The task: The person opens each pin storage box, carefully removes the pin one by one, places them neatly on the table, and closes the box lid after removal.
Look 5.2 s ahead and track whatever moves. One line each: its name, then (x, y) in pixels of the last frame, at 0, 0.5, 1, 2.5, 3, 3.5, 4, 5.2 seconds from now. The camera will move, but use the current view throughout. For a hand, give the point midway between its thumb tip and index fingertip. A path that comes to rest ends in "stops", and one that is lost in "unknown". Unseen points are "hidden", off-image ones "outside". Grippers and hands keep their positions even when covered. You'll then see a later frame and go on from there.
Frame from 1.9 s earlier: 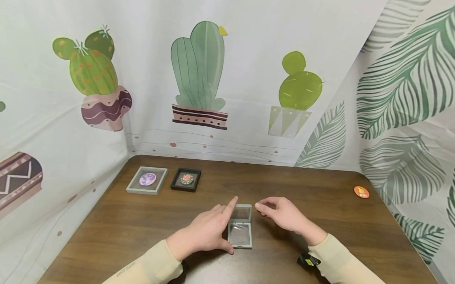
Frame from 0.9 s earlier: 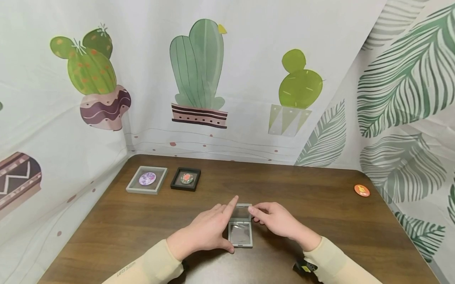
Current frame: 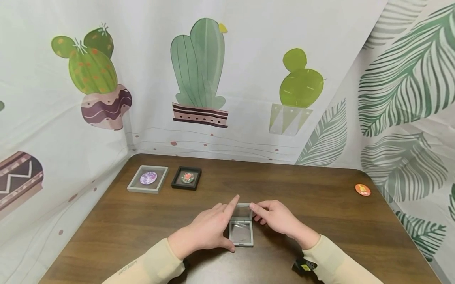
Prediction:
left hand: (233, 221) (233, 220) (232, 221) (231, 234) stops
right hand: (246, 209) (245, 209) (245, 215) (243, 227) (242, 229) stops

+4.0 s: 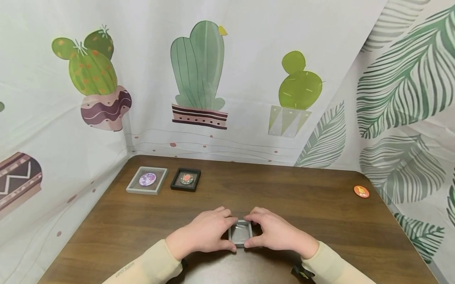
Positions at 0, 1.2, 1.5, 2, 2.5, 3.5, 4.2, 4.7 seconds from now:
left hand: (232, 234) (232, 235) (232, 235) (232, 235) (232, 235) (232, 232) (214, 196) (199, 181)

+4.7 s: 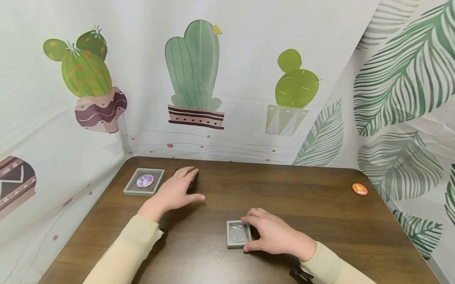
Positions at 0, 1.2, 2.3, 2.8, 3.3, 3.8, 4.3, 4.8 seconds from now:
small gray pin storage box: (239, 234) (239, 234) (240, 235) (242, 235) (250, 225) (268, 206) (291, 191) (308, 187)
left hand: (197, 182) (183, 181) stops
right hand: (238, 233) (237, 232) (238, 232) (241, 232) (250, 222) (267, 203) (288, 191) (306, 188)

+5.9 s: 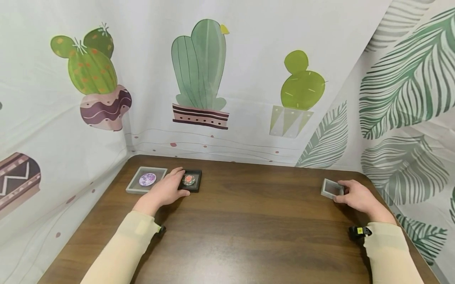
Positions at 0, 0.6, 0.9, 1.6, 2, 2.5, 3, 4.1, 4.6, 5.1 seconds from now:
small gray pin storage box: (332, 189) (335, 188) (336, 188) (338, 187) stops
right hand: (331, 189) (334, 190) (336, 188) (340, 188) stops

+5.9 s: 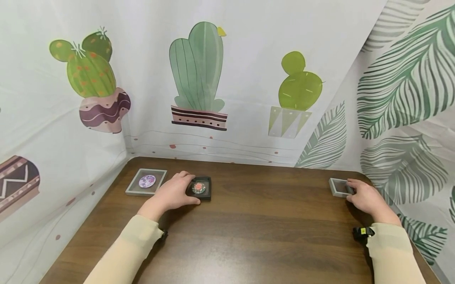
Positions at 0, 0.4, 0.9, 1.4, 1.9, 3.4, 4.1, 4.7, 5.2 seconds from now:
black pin storage box with floral pin: (198, 189) (208, 194) (222, 204) (231, 212) (241, 225) (243, 235) stops
left hand: (193, 188) (203, 194) (216, 202) (226, 209) (235, 221) (237, 233) (232, 231) stops
right hand: (343, 189) (343, 188) (343, 188) (342, 189) (342, 189) (343, 188) (343, 188) (342, 183) (330, 173)

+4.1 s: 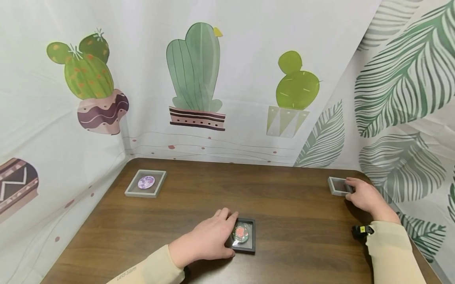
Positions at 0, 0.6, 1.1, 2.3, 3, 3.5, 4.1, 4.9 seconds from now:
right hand: (342, 187) (341, 182) (329, 172) (285, 181) (255, 205) (245, 224) (240, 233) (242, 235)

